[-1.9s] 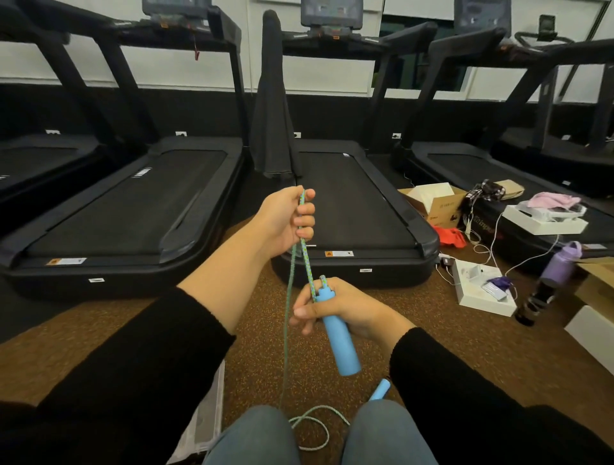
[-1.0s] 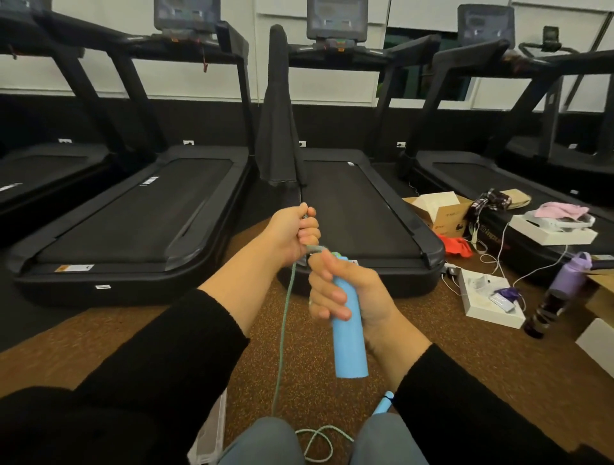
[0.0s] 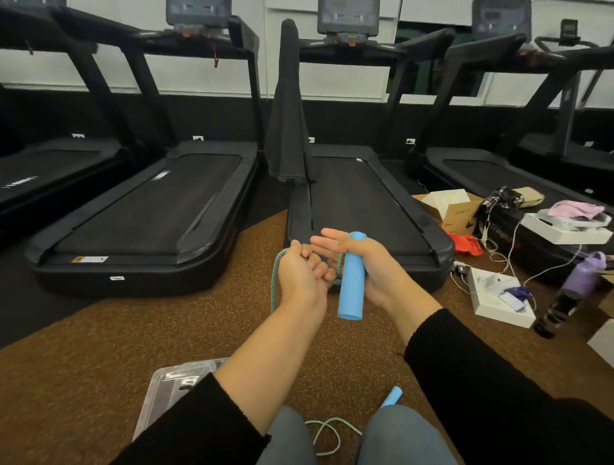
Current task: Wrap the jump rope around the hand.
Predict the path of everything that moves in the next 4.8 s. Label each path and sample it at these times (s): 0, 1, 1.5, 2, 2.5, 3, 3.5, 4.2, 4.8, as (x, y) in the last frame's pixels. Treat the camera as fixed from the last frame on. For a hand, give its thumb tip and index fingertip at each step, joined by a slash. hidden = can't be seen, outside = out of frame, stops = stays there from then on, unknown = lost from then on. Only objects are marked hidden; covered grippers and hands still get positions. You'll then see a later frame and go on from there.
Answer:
green jump rope with blue handles: (347, 268) (358, 264) (363, 251) (360, 217) (375, 217) (364, 248) (347, 271) (368, 231) (374, 203)
left hand: (297, 242)/(309, 255) (327, 178)/(328, 181) (341, 226)/(341, 231) (331, 254)/(332, 252) (327, 246)/(335, 248) (329, 201)/(336, 210) (330, 160)/(330, 164) (319, 200)/(322, 208) (333, 247)/(328, 256)
right hand: (329, 246)/(320, 233) (334, 253)/(346, 266) (354, 229)/(348, 235) (359, 196)/(351, 186) (368, 206)/(351, 194) (364, 254)/(353, 241) (348, 293)/(321, 291) (373, 250)/(340, 224) (365, 208)/(344, 176)

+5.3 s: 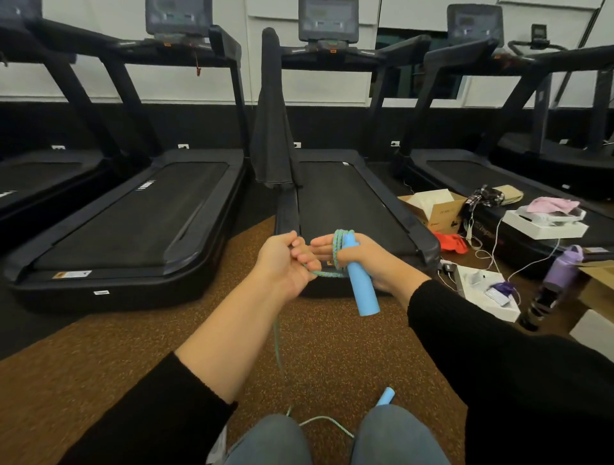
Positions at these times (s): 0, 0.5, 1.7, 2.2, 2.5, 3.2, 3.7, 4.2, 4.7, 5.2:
green jump rope with blue handles: (341, 254) (336, 269) hidden (346, 254) (348, 256) (341, 289) (328, 333) (346, 332) (344, 297) (360, 274)
left hand: (297, 236)/(294, 246) (299, 191)/(293, 201) unknown
right hand: (336, 264)/(312, 246) (335, 292)/(314, 284) unknown

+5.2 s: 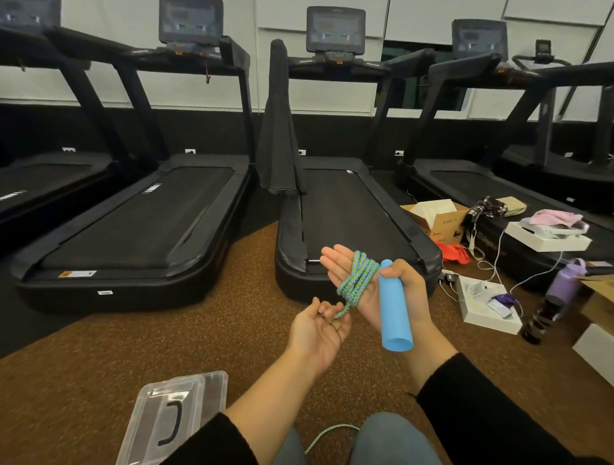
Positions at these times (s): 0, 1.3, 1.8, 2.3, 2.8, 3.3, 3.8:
green jump rope with blue handles: (359, 280) (345, 310) (358, 300) (351, 310) (327, 334) (343, 328) (354, 294)
left hand: (319, 298)/(324, 311) (339, 247)/(344, 286) (355, 258)/(352, 290) (347, 254)/(343, 288) (336, 232)/(333, 258) (317, 244)/(320, 255) (342, 287)/(342, 321)
right hand: (372, 265)/(332, 244) (345, 310)/(325, 299) (366, 284)/(338, 280) (362, 290)/(332, 290) (331, 354)/(309, 346) (349, 358)/(323, 348) (362, 315)/(332, 293)

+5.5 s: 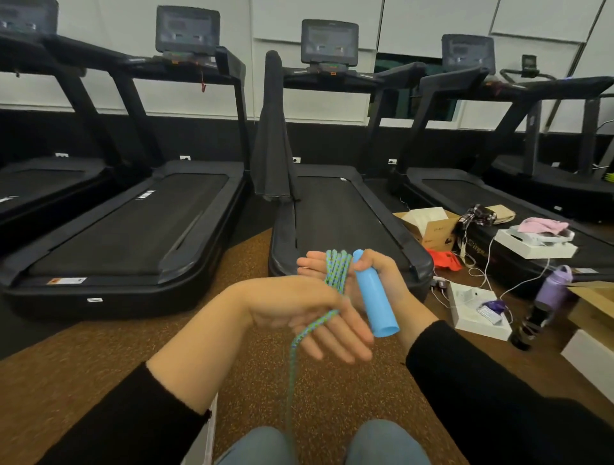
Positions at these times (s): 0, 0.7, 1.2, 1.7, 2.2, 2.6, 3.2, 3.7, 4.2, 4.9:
green jump rope with blue handles: (339, 273) (340, 317) (350, 308) (338, 247) (335, 219) (350, 242) (339, 270) (331, 306) (330, 321) (340, 227)
left hand: (336, 284)/(356, 317) (343, 241)/(328, 266) (330, 246)/(330, 212) (330, 274)/(338, 269) (364, 286)/(389, 293) (371, 291)/(396, 319) (363, 292)/(365, 340) (350, 235)/(356, 283) (326, 230)/(306, 251) (345, 289)/(355, 293)
right hand: (344, 265)/(306, 256) (355, 336)/(298, 322) (361, 322)/(310, 304) (354, 256)/(315, 235) (349, 203)/(312, 205) (353, 234)/(317, 222) (336, 306)/(306, 284) (320, 332)/(296, 310) (330, 348)/(293, 326) (341, 245)/(307, 205)

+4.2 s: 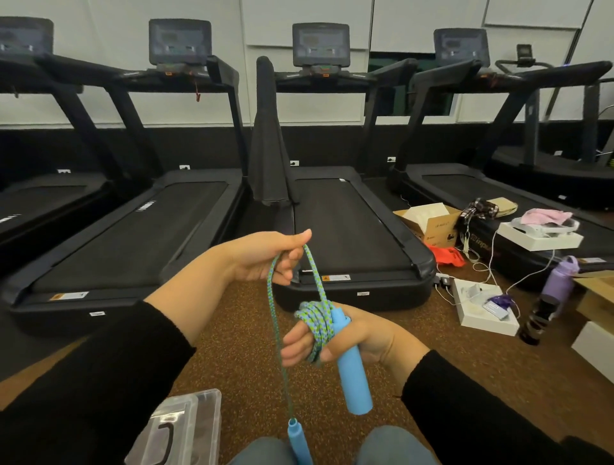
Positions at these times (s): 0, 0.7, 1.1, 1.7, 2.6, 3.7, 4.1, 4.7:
green jump rope with blue handles: (318, 329) (325, 232) (319, 219) (315, 251) (318, 291) (329, 215) (335, 219) (328, 243)
left hand: (312, 236)/(292, 258) (335, 294)/(347, 297) (341, 314)/(356, 316) (333, 313)/(328, 335) (326, 248)/(313, 260) (332, 286)/(350, 287) (347, 309)/(368, 318) (330, 276)/(355, 285)
right hand: (319, 356)/(278, 336) (322, 251)/(284, 212) (317, 236)/(283, 202) (327, 272)/(278, 244) (326, 312)/(280, 294) (337, 217)/(284, 195) (343, 210)/(296, 200) (344, 242)/(299, 232)

